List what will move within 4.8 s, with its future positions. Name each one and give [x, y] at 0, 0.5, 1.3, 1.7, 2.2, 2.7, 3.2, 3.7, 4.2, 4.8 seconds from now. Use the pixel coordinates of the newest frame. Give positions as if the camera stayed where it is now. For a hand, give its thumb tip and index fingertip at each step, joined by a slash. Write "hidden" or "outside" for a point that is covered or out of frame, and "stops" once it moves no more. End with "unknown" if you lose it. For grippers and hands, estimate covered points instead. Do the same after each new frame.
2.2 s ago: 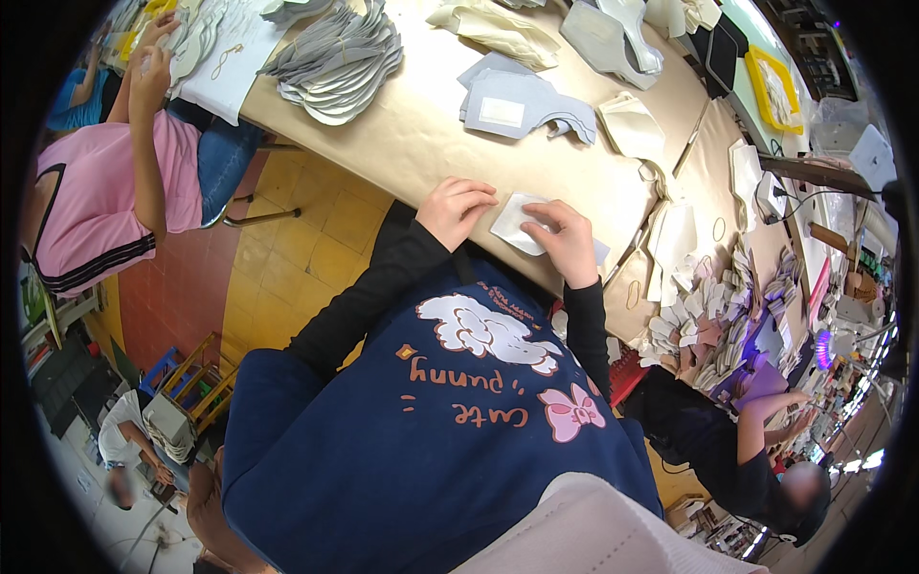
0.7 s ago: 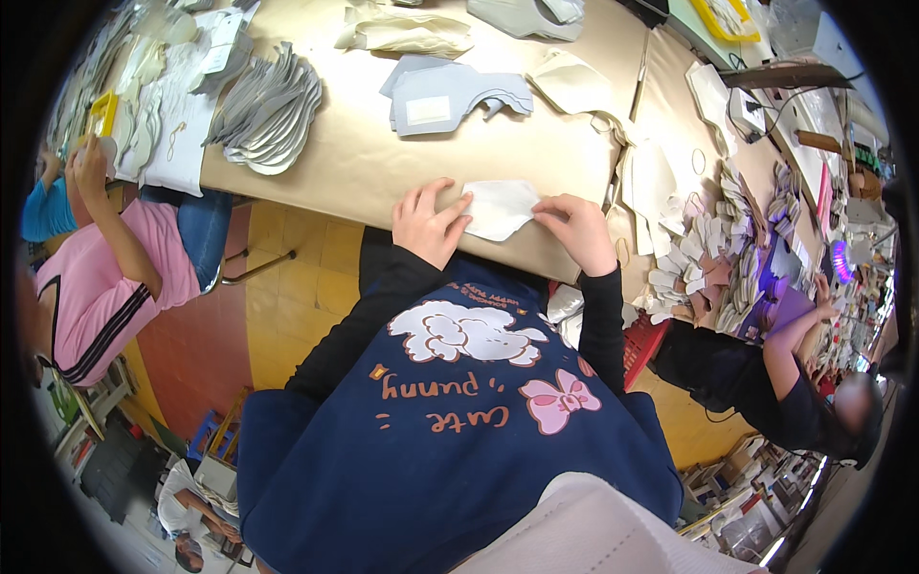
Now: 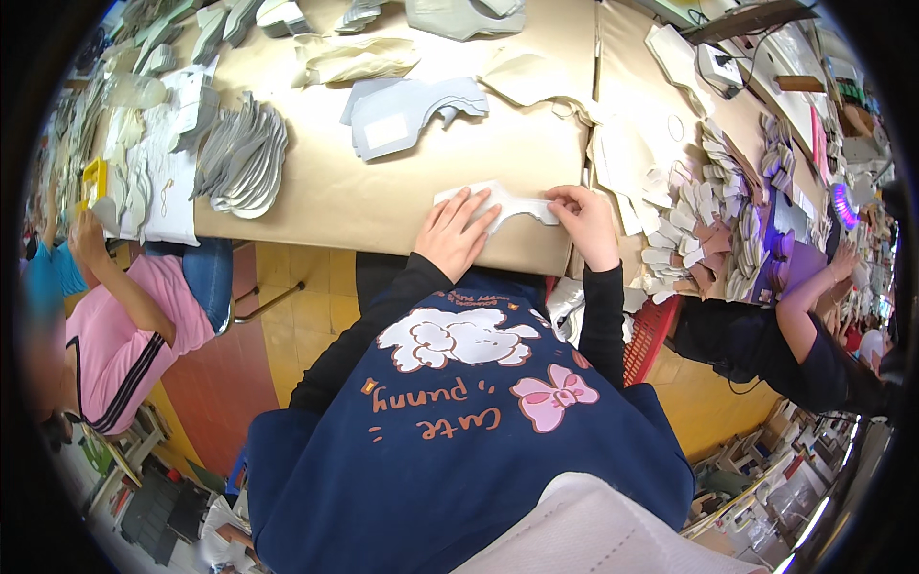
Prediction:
grey fabric shoe panel: [497, 204] [497, 204] [497, 204] [497, 204] [497, 204] [497, 204] [497, 204] [383, 197] [315, 200] [315, 200]
thin white lining piece: [492, 201] [493, 202] [466, 207] [470, 210] [470, 210] [470, 210] [470, 210] [378, 197] [310, 202] [310, 202]
grey fabric shoe panel: [398, 116] [398, 116] [398, 116] [398, 116] [398, 116] [398, 116] [398, 116] [398, 116] [408, 106] [442, 117]
left hand: [480, 235]/[498, 207] [483, 239]/[515, 209] [537, 206]/[537, 193] [537, 193]/[538, 172] [445, 231]/[448, 196] [454, 257]/[446, 203] [469, 229]/[453, 177] [354, 200]/[352, 170] [406, 162]/[410, 125] [412, 170]/[423, 136]
right hand: [553, 209]/[550, 196] [557, 204]/[557, 189] [550, 237]/[555, 219] [534, 234]/[551, 204] [489, 228]/[495, 186] [486, 248]/[494, 201] [480, 223]/[491, 180] [580, 457]/[579, 473] [571, 445]/[567, 450] [673, 498]/[670, 501]

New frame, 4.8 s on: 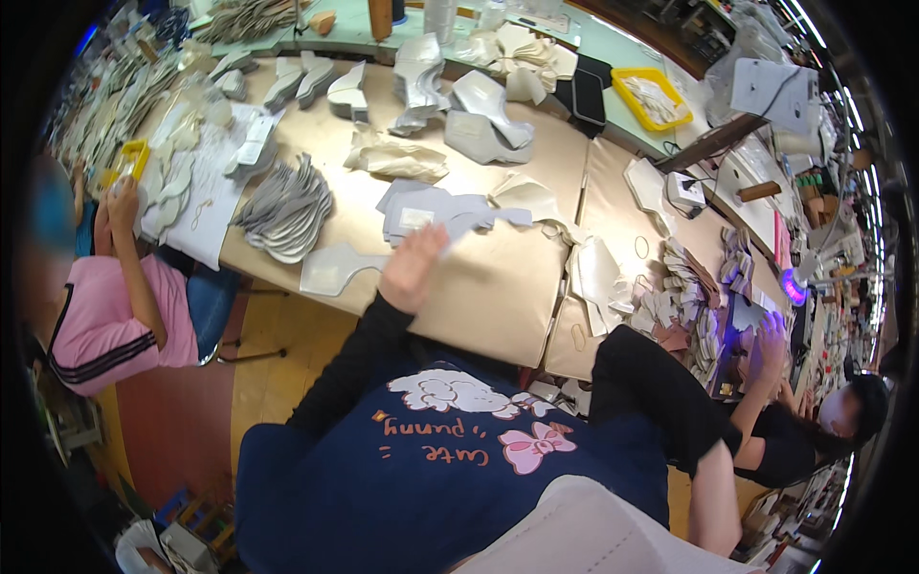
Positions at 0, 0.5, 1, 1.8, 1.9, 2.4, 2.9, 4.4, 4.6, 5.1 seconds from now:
grey fabric shoe panel: [459, 222] [484, 294] stops
thin white lining piece: hidden [526, 189] [516, 190] [602, 251] [536, 257] [463, 312] [466, 300] stops
left hand: [426, 261]/[442, 235] [462, 327]/[476, 309] [486, 266]/[496, 256] [527, 252]/[532, 232] [513, 264]/[521, 255] [444, 311]/[446, 290] [436, 313]/[432, 291] [438, 319]/[452, 294] [439, 316]/[451, 291] [444, 316]/[446, 297]
right hand: [637, 473]/[633, 462] [495, 209]/[506, 204] [505, 208]/[512, 204] [584, 273]/[588, 269] [522, 297]/[524, 287] [483, 308]/[476, 302] [486, 298]/[482, 290] stops

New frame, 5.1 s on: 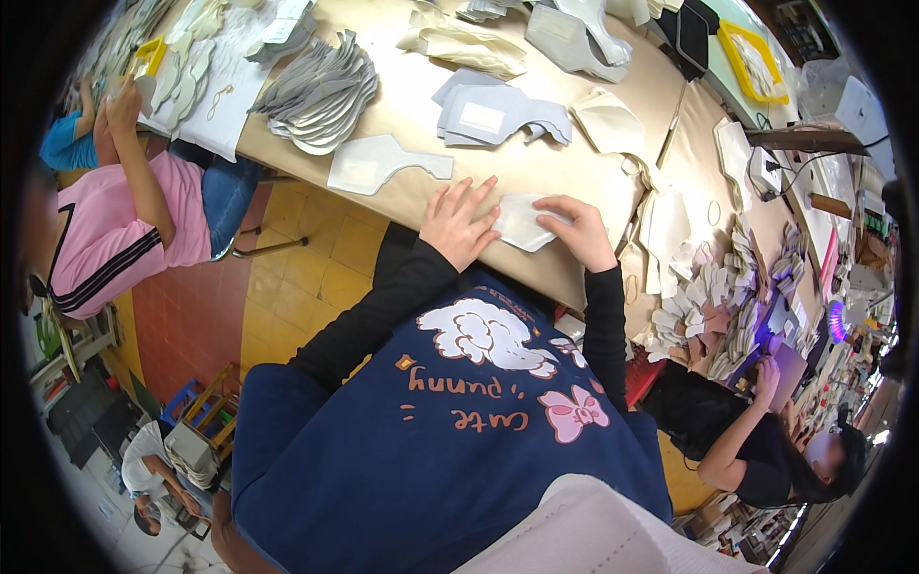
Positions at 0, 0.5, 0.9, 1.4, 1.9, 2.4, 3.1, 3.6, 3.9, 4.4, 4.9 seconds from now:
grey fabric shoe panel: [528, 230] [528, 230] [528, 230] [528, 230] [528, 230] [528, 230] [528, 230] [528, 230] [528, 230] [531, 225] [387, 162]
thin white lining piece: [523, 221] [521, 224] [521, 224] [532, 220] [550, 210] [549, 212] [509, 213] [509, 213] [509, 213] [526, 222] [382, 161]
left hand: [492, 232]/[499, 211] [488, 244]/[489, 233] [484, 248]/[488, 235] [492, 234]/[513, 221] [539, 240]/[558, 227] [534, 244]/[566, 229] [549, 235]/[592, 230] [539, 254]/[551, 204] [519, 244]/[507, 178] [515, 235]/[521, 193] [354, 143]/[354, 127]
right hand: [541, 220]/[538, 206] [538, 221]/[534, 207] [539, 220]/[534, 207] [573, 222]/[570, 215] [578, 227]/[580, 215] [600, 234]/[609, 211] [573, 267]/[597, 235] [565, 236]/[593, 205] [533, 207]/[535, 173] [541, 205]/[556, 165] [574, 212]/[584, 182]

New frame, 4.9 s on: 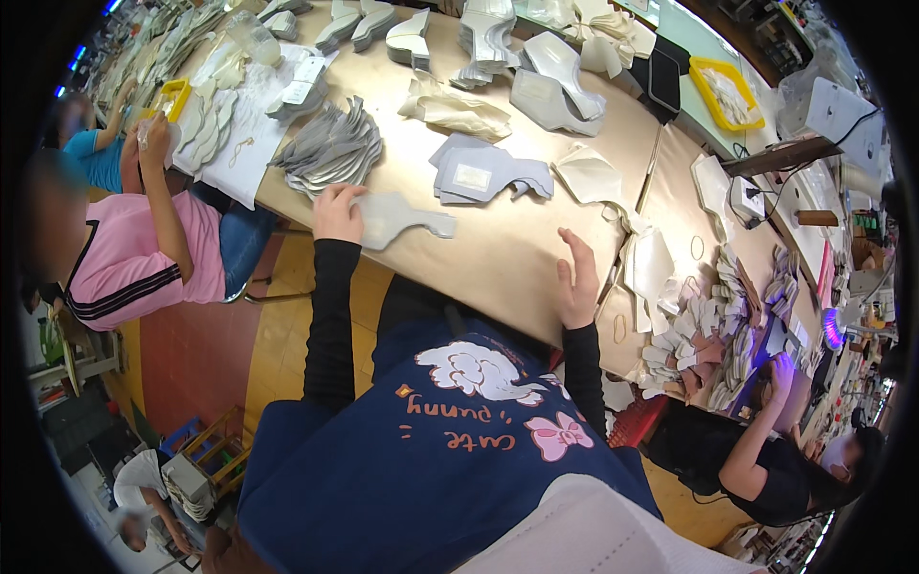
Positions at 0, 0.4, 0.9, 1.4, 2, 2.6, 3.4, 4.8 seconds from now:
grey fabric shoe panel: [485, 172] [492, 166] [505, 186] [535, 266] stops
thin white lining piece: hidden hidden hidden [583, 166] [580, 167] [578, 167] [581, 168] [683, 234]
left hand: [361, 201]/[361, 185] [479, 208]/[488, 181] [485, 225]/[491, 200] [505, 303]/[522, 281] [560, 206]/[570, 189] [563, 194]/[568, 177] [563, 195]/[570, 177] [564, 210]/[574, 185]
right hand: [559, 260]/[566, 231] [496, 289]/[492, 261] [583, 273]/[582, 262] [564, 187]/[580, 184] [580, 183]/[581, 182] [581, 181]/[582, 181] [583, 182]/[582, 179] [694, 262]/[688, 257]

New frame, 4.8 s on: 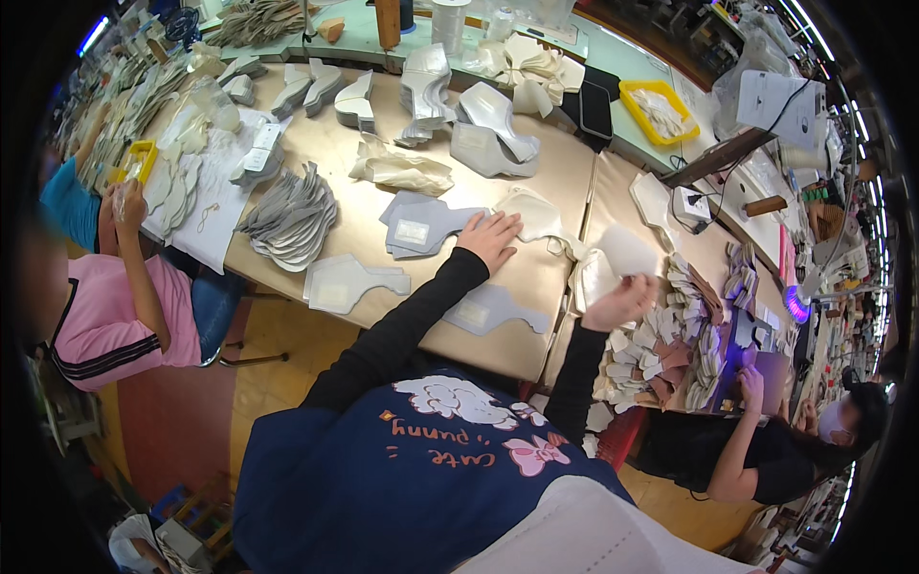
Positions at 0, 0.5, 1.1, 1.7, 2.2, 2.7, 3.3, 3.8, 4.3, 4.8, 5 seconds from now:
thin white lining piece: [626, 253] [607, 283] [504, 301] [467, 333] [476, 307] stops
left hand: [512, 250]/[519, 225] [519, 261]/[527, 235] [502, 313]/[510, 304] [452, 312]/[467, 319] [439, 311]/[440, 301] [441, 314]/[442, 301] [444, 316]/[442, 302] [446, 318]/[440, 306] [445, 317]/[454, 306] [445, 316]/[460, 292] [443, 314]/[455, 286]
right hand: [641, 276]/[634, 273] [606, 318]/[610, 308] [506, 331]/[507, 323] [482, 335]/[477, 318] [494, 306]/[486, 292] stops

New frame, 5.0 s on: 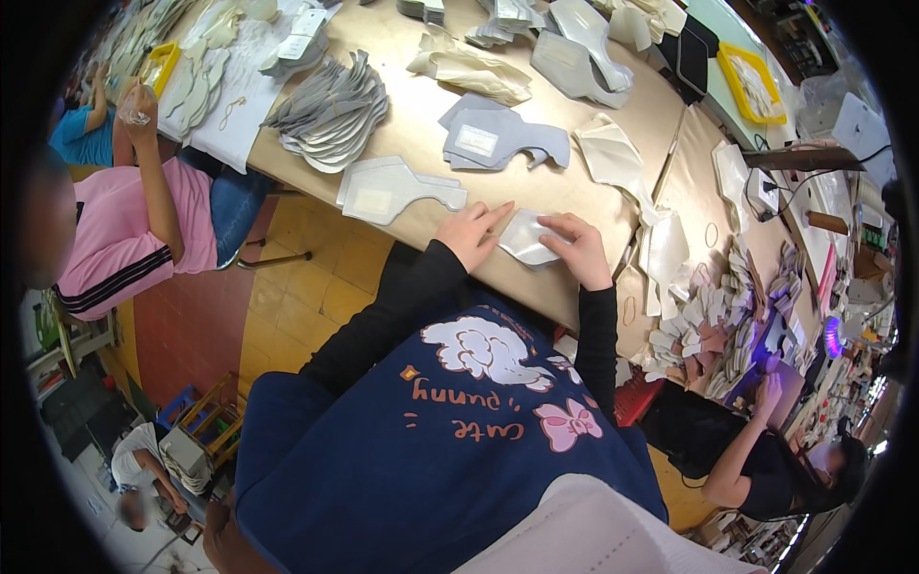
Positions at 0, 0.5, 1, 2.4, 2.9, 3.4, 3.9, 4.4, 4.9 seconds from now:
left hand: [493, 237]/[513, 209] [498, 232]/[515, 222] [495, 240]/[513, 219] [492, 254]/[506, 225] [492, 255]/[511, 227] [491, 253]/[518, 225] [505, 252]/[515, 225] [503, 251]/[514, 223] [499, 244]/[519, 224]
right hand: [545, 238]/[541, 220] [540, 252]/[532, 239] [554, 258]/[548, 239] [541, 251]/[536, 231] unknown

